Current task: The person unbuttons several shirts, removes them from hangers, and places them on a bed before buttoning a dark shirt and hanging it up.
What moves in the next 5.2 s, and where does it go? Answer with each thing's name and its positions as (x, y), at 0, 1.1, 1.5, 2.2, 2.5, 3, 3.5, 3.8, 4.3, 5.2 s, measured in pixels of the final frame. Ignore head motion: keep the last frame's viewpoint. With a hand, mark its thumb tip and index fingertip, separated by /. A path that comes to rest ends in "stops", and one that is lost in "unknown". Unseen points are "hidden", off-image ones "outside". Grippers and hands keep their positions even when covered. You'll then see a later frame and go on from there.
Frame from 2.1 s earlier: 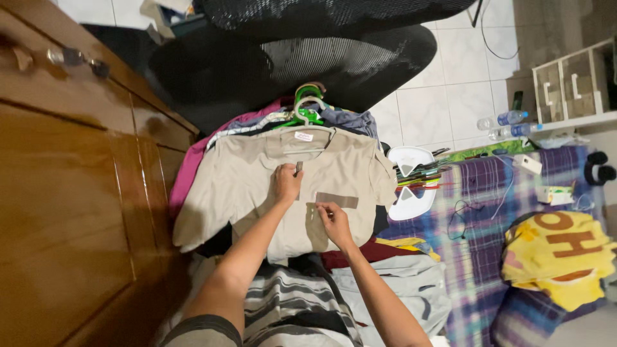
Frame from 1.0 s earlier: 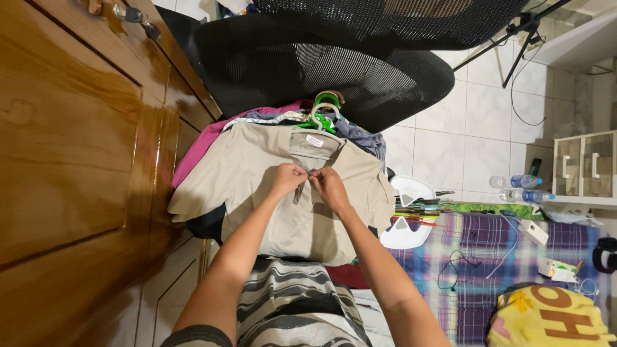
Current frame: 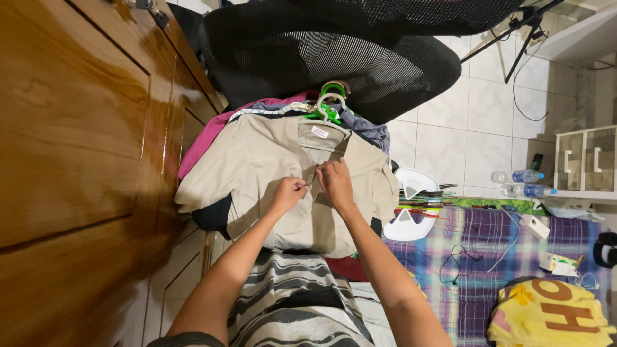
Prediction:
beige shirt with brown pocket trim: (301, 189) (303, 187) (300, 189) (303, 187) (303, 186) (303, 189) (301, 185) (300, 188) (299, 194) (299, 210)
white plastic hanger: (325, 120) (325, 120) (325, 120) (325, 120) (325, 120) (325, 120) (325, 120) (325, 120) (325, 120) (305, 184)
left hand: (307, 188)/(302, 187) (313, 204)/(312, 201) (311, 191)/(310, 187) (313, 198)/(312, 196) (312, 200)/(311, 197) (308, 193)/(307, 191) (309, 191)/(308, 191) (308, 191)/(305, 189) (307, 197)/(305, 193) (269, 168)/(266, 152)
right hand: (318, 171)/(322, 168) (330, 174)/(333, 174) (326, 178)/(329, 177) (325, 182)/(329, 179) (325, 184)/(327, 180) (314, 197)/(312, 190) (314, 194)/(314, 189) (314, 199)/(314, 190) (312, 201)/(313, 191) (332, 182)/(333, 179)

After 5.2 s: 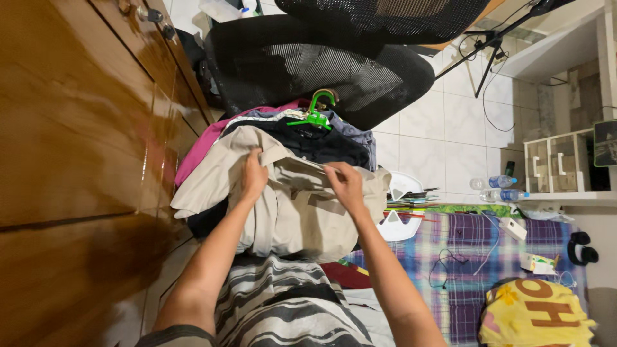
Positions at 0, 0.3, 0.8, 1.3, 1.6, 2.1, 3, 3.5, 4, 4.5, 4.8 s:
white plastic hanger: (301, 172) (299, 179) (323, 170) (320, 179) (312, 198) (324, 216) (418, 243) (430, 229) (416, 208) (420, 206) (429, 197)
left hand: (264, 164)/(261, 148) (255, 163)/(258, 152) (272, 165)/(266, 155) (285, 164)/(281, 156) (295, 181)/(308, 192) (298, 180)/(308, 176) (365, 231)/(364, 228) (367, 230)/(365, 223) (367, 233)/(366, 225) (365, 228)/(364, 223) (363, 206)/(363, 202)
right hand: (327, 168)/(327, 166) (335, 182)/(334, 182) (354, 167)/(356, 171) (385, 172)/(377, 178) (373, 182)/(364, 186) (366, 188)/(358, 186) (425, 238)/(421, 239) (419, 227)/(418, 225) (406, 212)/(406, 210) (409, 210)/(418, 208) (407, 205)/(413, 200)

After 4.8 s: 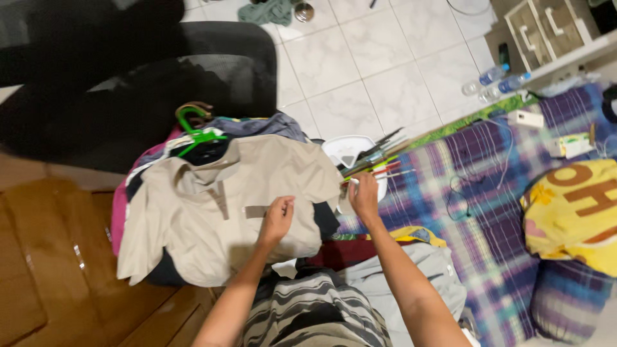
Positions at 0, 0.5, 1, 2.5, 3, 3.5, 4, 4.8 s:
beige shirt with brown pocket trim: (229, 214) (225, 191) (218, 192) (372, 319) outside outside (410, 298) (423, 263)
left hand: (293, 205)/(294, 199) (166, 163)/(161, 142) (157, 168)/(162, 131) (356, 301)/(376, 302) outside (411, 336)/(423, 338) (434, 264)/(431, 258) (437, 256)/(442, 243)
right hand: (351, 183)/(355, 176) (261, 133)/(262, 105) (253, 143)/(246, 133) outside outside outside (460, 337)/(454, 335) (439, 282)/(443, 282)

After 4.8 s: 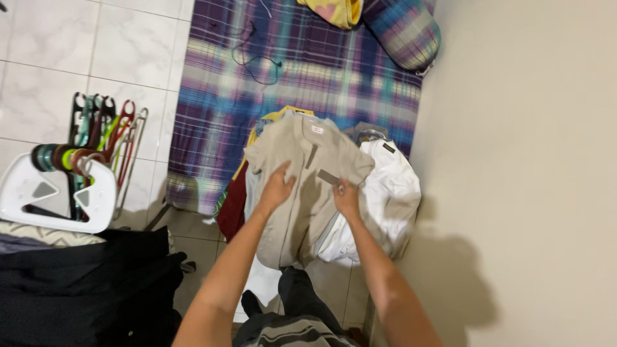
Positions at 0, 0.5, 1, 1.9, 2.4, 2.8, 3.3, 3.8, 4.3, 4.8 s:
beige shirt with brown pocket trim: (304, 188) (299, 238) stops
black button-up shirt: (87, 299) (87, 299) (87, 299) (87, 299) (87, 299) (87, 299) (151, 319) (140, 324) (137, 318) (126, 324)
left hand: (294, 178)/(286, 160) (265, 259)/(265, 247) outside outside outside outside outside outside outside outside
right hand: (332, 183)/(339, 176) (278, 243)/(278, 234) outside outside outside outside outside outside outside outside

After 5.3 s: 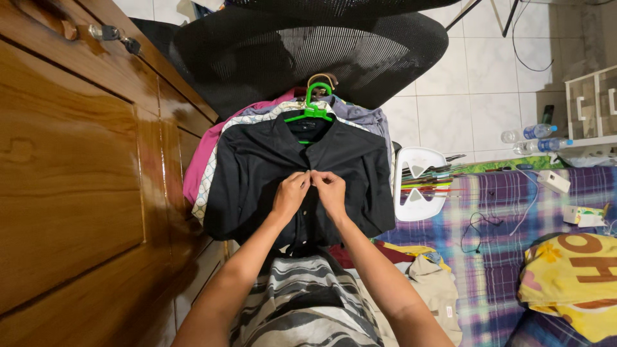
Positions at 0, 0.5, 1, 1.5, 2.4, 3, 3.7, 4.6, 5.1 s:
black button-up shirt: (304, 185) (305, 185) (304, 184) (303, 183) (304, 183) (302, 183) (304, 180) (299, 172) (294, 175)
left hand: (308, 179)/(308, 175) (310, 187)/(311, 182) (307, 187)/(298, 174) (303, 182)/(301, 181) (306, 191)/(303, 186) (301, 190)/(301, 186) (302, 188)/(300, 182) (304, 202)/(303, 208) (305, 208)/(302, 202)
right hand: (314, 172)/(312, 175) (317, 170)/(314, 175) (317, 170)/(315, 176) (299, 198)/(311, 191) (314, 189)/(312, 189) (311, 190)/(309, 195) (318, 186)/(313, 189) (305, 210)/(315, 204) (307, 207)/(305, 206)

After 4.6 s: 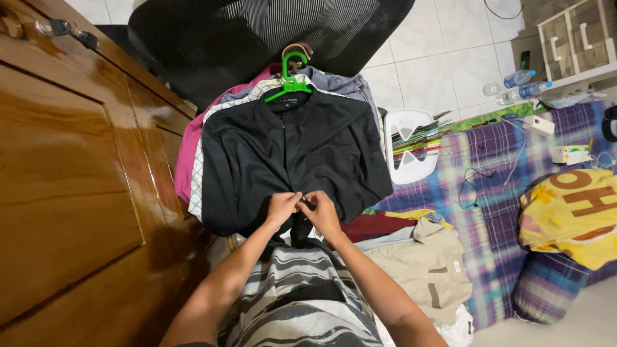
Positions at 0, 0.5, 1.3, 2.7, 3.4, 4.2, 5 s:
left hand: (299, 195)/(299, 201) (301, 201)/(298, 196) (292, 199)/(292, 204) (291, 202)/(289, 204) (290, 197)/(288, 199) (303, 213)/(302, 212) (302, 212)/(297, 212)
right hand: (300, 203)/(310, 197) (302, 200)/(301, 200) (297, 205)/(299, 204) (309, 202)/(305, 202) (303, 217)/(308, 217) (307, 222)/(307, 225) (309, 213)/(309, 217)

